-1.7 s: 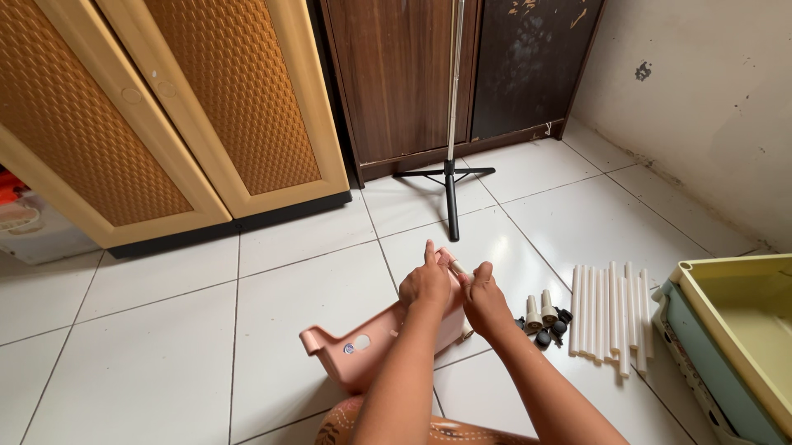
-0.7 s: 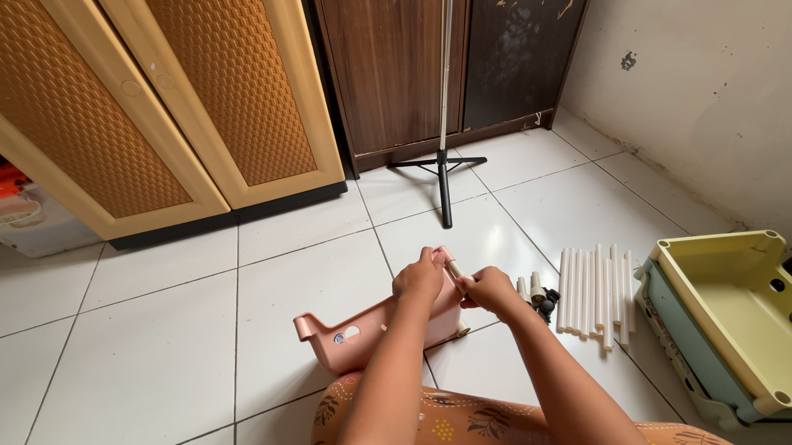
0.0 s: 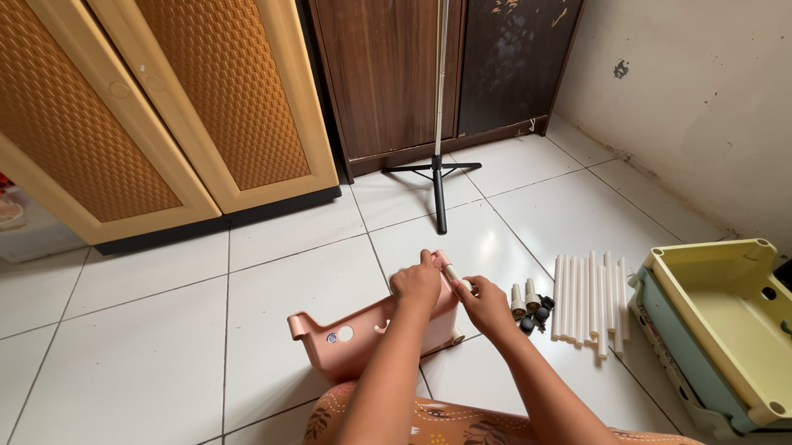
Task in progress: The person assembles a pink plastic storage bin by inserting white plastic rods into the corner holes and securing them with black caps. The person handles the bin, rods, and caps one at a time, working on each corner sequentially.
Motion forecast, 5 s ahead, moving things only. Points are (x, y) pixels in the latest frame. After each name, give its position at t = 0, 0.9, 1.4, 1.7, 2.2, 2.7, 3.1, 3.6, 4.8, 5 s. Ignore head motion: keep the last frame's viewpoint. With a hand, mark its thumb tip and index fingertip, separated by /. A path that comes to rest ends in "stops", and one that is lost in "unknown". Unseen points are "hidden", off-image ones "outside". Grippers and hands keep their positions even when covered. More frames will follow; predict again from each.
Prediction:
pink plastic storage bin: (365, 334) (365, 336) (365, 337) (364, 335) (366, 337) (366, 336) (367, 338) (366, 338) (416, 297) (392, 284)
cream plastic connector peg: (455, 278) (452, 281) (449, 279) (451, 281) (471, 280) (480, 287) (525, 301) hidden hidden hidden
cream plastic connector peg: (457, 337) hidden hidden hidden (459, 337) (456, 335) (457, 337) (461, 333) (474, 269) (477, 272)
left hand: (438, 259)/(425, 263) (428, 257)/(429, 261) (426, 257)/(422, 273) (427, 257)/(422, 272) (426, 258)/(420, 272) (427, 258)/(420, 274) (429, 262)/(420, 276) (427, 263)/(418, 280) (424, 230)/(424, 223) (455, 228)/(438, 242)
right hand: (456, 284)/(466, 283) (450, 293)/(462, 276) (444, 281)/(467, 290) (452, 281)/(468, 290) (466, 284)/(460, 298) (472, 289)/(471, 298) (514, 316)/(532, 310) (517, 323)/(535, 311) (463, 280)/(472, 258) (466, 283)/(475, 263)

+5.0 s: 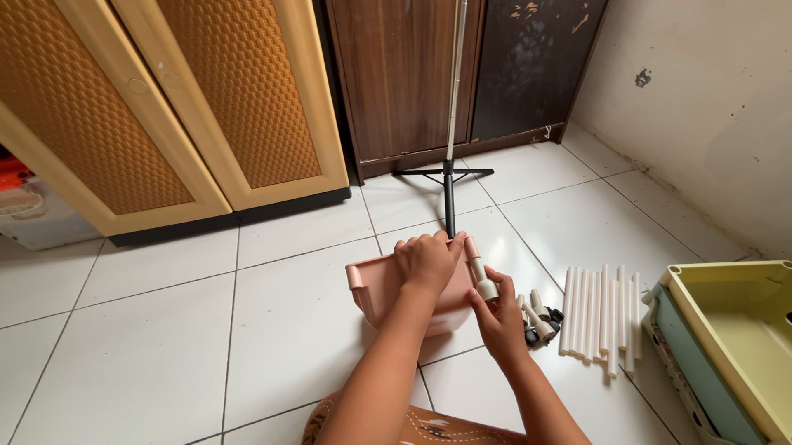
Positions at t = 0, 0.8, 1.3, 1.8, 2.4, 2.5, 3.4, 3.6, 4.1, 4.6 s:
pink plastic storage bin: (396, 290) (401, 290) (390, 302) (383, 308) (384, 307) (384, 307) (384, 306) (384, 306) (383, 308) (377, 309)
left hand: (463, 235)/(445, 249) (480, 239)/(449, 259) (471, 242)/(444, 264) (461, 241)/(447, 268) (458, 242)/(443, 267) (457, 243)/(443, 267) (467, 246)/(442, 266) (467, 247)/(441, 266) (464, 245)/(441, 264) (444, 238)/(434, 251)
right hand: (472, 292)/(482, 272) (481, 279)/(491, 287) (470, 284)/(494, 291) (463, 288)/(483, 288) (476, 284)/(482, 298) (480, 282)/(480, 300) (479, 284)/(476, 300) (477, 285)/(475, 298) stops

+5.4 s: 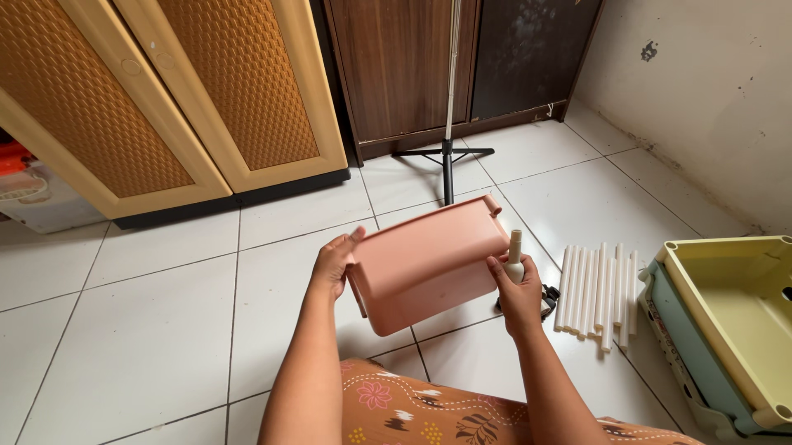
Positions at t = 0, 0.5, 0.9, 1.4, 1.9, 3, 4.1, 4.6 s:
cream plastic connector peg: (514, 258) (510, 260) (507, 269) (498, 272) (483, 270) (530, 289) hidden hidden
left hand: (361, 229)/(358, 246) (394, 263)/(384, 253) (403, 279)/(397, 277) (400, 291)/(404, 290) (393, 298)/(401, 294) (531, 306)/(515, 290) (532, 300)/(521, 280) (528, 299)/(530, 278)
right hand: (492, 260)/(501, 263) (490, 262)/(496, 263) (488, 271)/(494, 275) (494, 279)/(489, 277) (476, 276)/(474, 272) (544, 292)/(542, 286) (536, 303)/(546, 282) (537, 305)/(542, 286)

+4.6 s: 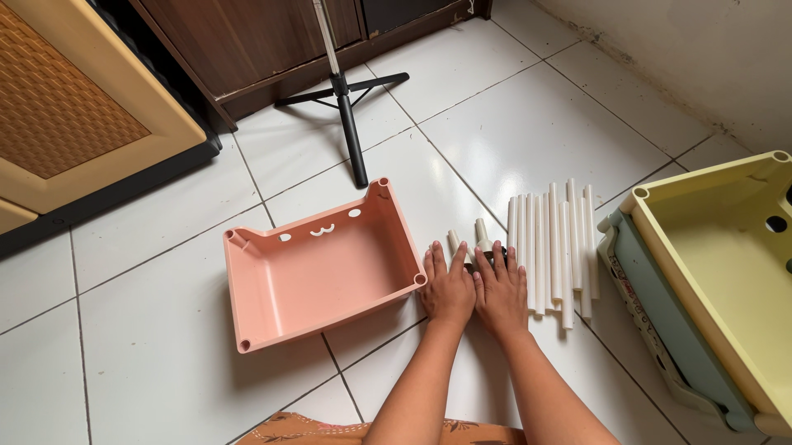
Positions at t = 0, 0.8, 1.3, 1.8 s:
pink plastic storage bin: (325, 268) (329, 254) (280, 249) (285, 249)
cream plastic connector peg: (454, 245) (437, 249) stops
left hand: (464, 269)/(463, 243) (434, 261)/(405, 233) (374, 275)/(357, 253) (423, 299)/(407, 309)
right hand: (476, 274)/(478, 249) (452, 274)/(447, 242) (444, 283)/(438, 251) (434, 296)/(434, 285)

